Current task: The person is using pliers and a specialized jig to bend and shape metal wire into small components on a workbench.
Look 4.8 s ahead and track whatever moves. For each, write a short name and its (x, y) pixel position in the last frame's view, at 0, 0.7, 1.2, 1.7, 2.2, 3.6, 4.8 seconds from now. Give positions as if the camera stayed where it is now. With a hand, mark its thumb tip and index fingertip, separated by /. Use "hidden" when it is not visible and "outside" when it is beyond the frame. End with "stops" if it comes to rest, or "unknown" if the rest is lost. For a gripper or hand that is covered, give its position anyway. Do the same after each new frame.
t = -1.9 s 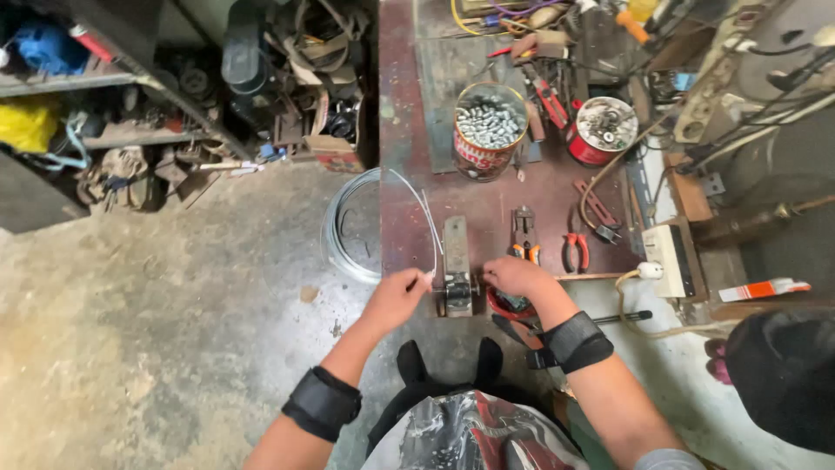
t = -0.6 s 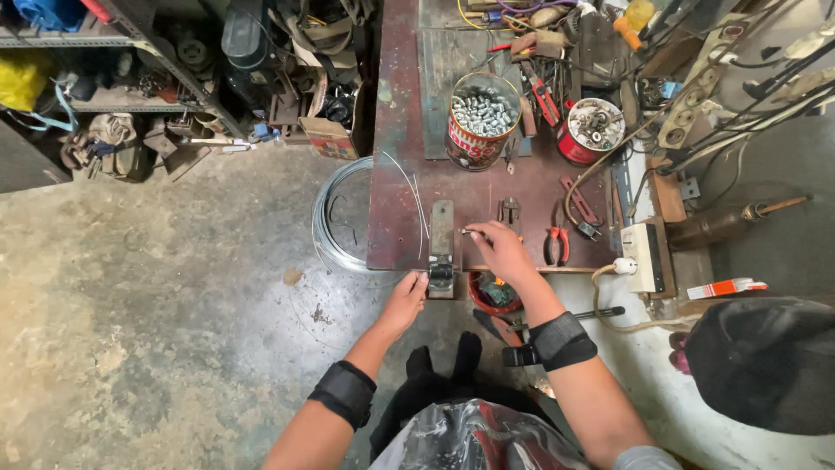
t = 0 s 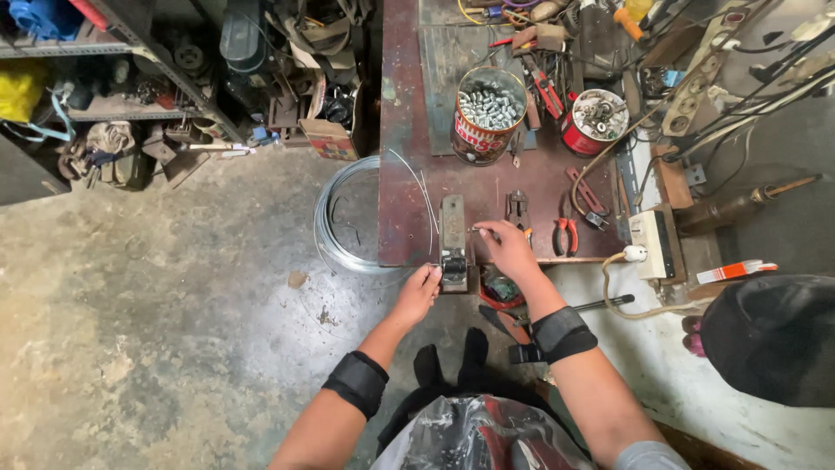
metal jig crank handle: (474, 242) (470, 247) (473, 267) (477, 290) (476, 247) (472, 290) (478, 241)
right hand: (481, 231)/(476, 224) (480, 240)/(475, 232) (483, 276)/(477, 260) (489, 311)/(486, 309) (485, 249)/(479, 242) (483, 314)/(480, 301) (486, 241)/(483, 232)

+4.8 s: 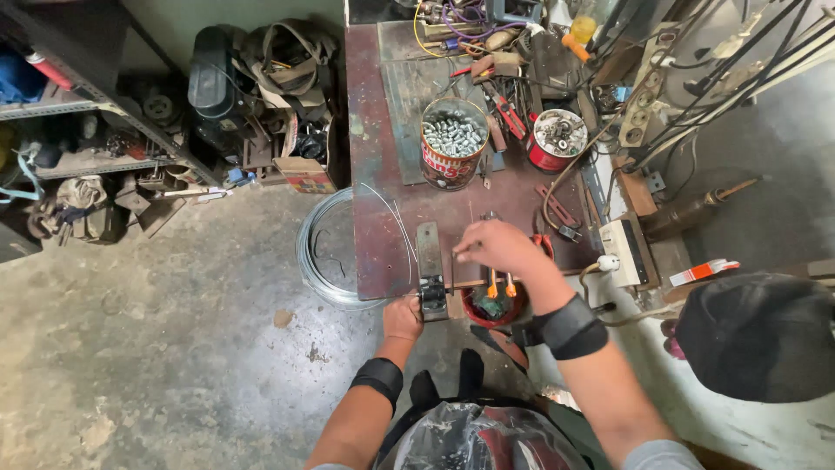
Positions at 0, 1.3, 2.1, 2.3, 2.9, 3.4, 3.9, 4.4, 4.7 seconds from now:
metal jig crank handle: (453, 266) (458, 308) (460, 314) (460, 290) (458, 308) (455, 267) (459, 307) (455, 277) (458, 313)
right hand: (461, 266)/(458, 257) (474, 334)/(473, 330) (480, 343)/(472, 336) (479, 300)/(470, 295) (472, 336)/(466, 322) (463, 257)/(458, 248) (479, 335)/(482, 321) (459, 274)/(458, 269) (471, 325)/(470, 328)

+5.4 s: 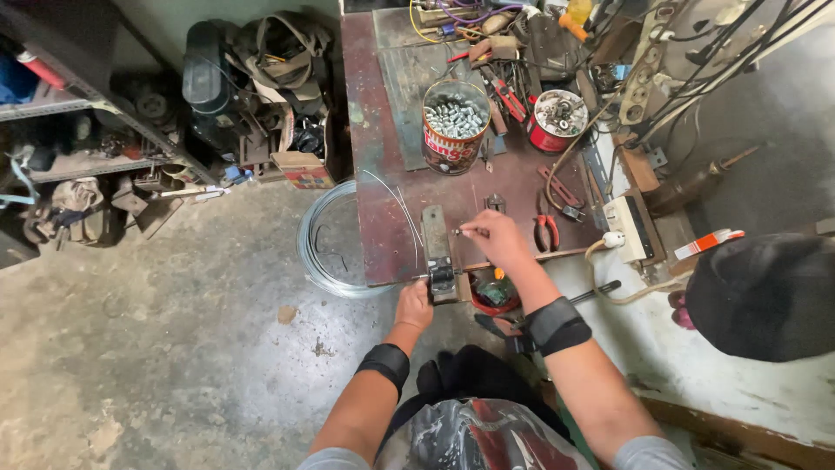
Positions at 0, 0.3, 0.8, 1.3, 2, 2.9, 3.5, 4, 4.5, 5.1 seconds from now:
metal jig crank handle: (458, 244) (461, 276) (459, 275) (462, 279) (453, 256) (462, 276) (456, 251) (464, 269) (462, 283) (454, 250)
left hand: (423, 281)/(433, 282) (418, 287)/(422, 297) (416, 282)/(422, 288) (422, 284)/(423, 291) (421, 281)/(428, 285) (422, 281)/(424, 289) (427, 283)/(429, 287) (424, 279)/(426, 289) stops
right hand: (464, 235)/(460, 228) (467, 272)/(461, 269) (477, 288)/(474, 283) (471, 281)/(465, 271) (458, 248)/(457, 241) (471, 278)/(465, 270) (460, 247)/(459, 241) (480, 274)/(474, 272) (471, 296)/(468, 285) (462, 237)/(458, 230)

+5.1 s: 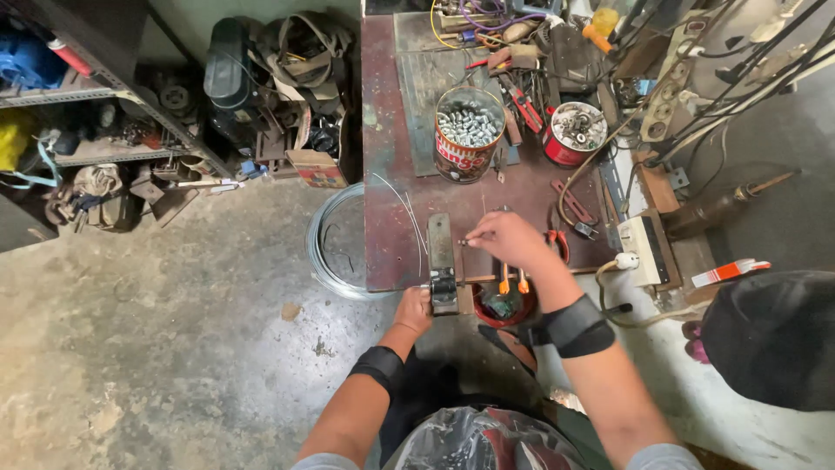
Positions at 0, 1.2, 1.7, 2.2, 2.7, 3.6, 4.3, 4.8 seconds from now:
metal jig crank handle: (462, 257) (465, 307) (465, 260) (469, 298) (466, 260) (464, 266) (465, 306) (470, 302)
right hand: (470, 244)/(467, 238) (481, 333)/(476, 320) (468, 254)/(465, 244) (489, 322)/(481, 315) (478, 253)/(474, 246) (469, 260)/(469, 254) (476, 328)/(479, 321) (484, 324)/(482, 315)

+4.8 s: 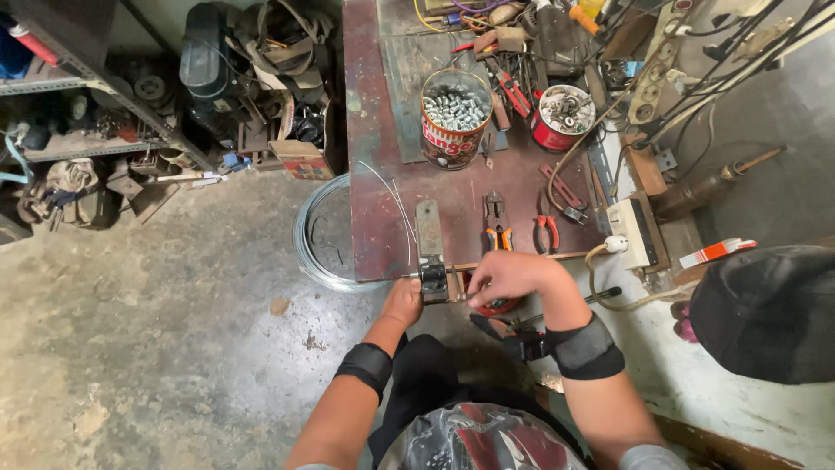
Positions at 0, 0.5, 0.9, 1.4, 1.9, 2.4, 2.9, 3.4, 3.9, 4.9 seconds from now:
metal jig crank handle: (461, 287) (451, 245) (453, 296) (449, 249) (453, 253) (459, 286) (456, 272) (452, 241) (455, 255) (451, 254)
right hand: (475, 308)/(473, 300) (456, 234)/(454, 227) (466, 317)/(467, 307) (454, 242)/(454, 238) (465, 259)/(462, 248) (478, 312)/(469, 299) (463, 282)/(460, 275) (455, 229)/(456, 222) (467, 258)/(463, 248) (463, 251)/(459, 249)

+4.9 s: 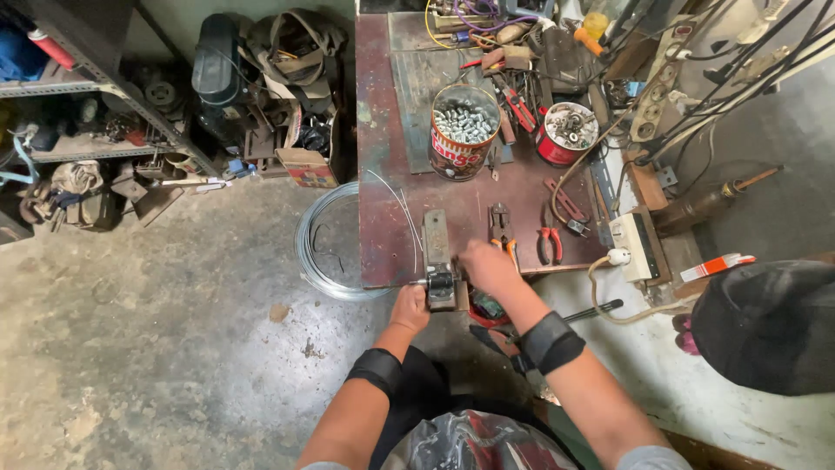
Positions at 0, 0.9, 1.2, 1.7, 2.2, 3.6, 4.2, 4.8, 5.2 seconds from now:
metal jig crank handle: (457, 268) (457, 273) (455, 292) (457, 302) (458, 278) (465, 273) (464, 294) stops
orange and black pliers: (502, 234) (502, 234) (502, 234) (502, 234) (502, 234) (502, 234) (510, 212) (510, 103) (458, 76)
long curved wire piece: (404, 208) (404, 208) (404, 208) (404, 208) (404, 208) (404, 208) (403, 200) (399, 197) (399, 177)
left hand: (425, 285)/(427, 298) (419, 285)/(421, 298) (418, 285)/(422, 292) (416, 284)/(424, 291) (417, 291)/(414, 276) (409, 259)/(389, 255) (424, 240)/(420, 225) (421, 205)/(425, 198) (400, 175)/(415, 172)
right hand: (468, 265)/(465, 263) (471, 274)/(460, 269) (465, 308)/(465, 299) (467, 328)/(467, 319) (469, 277)/(462, 274) (484, 295)/(468, 269) (482, 268)/(514, 241) (503, 198)/(513, 190) (496, 183)/(484, 162)

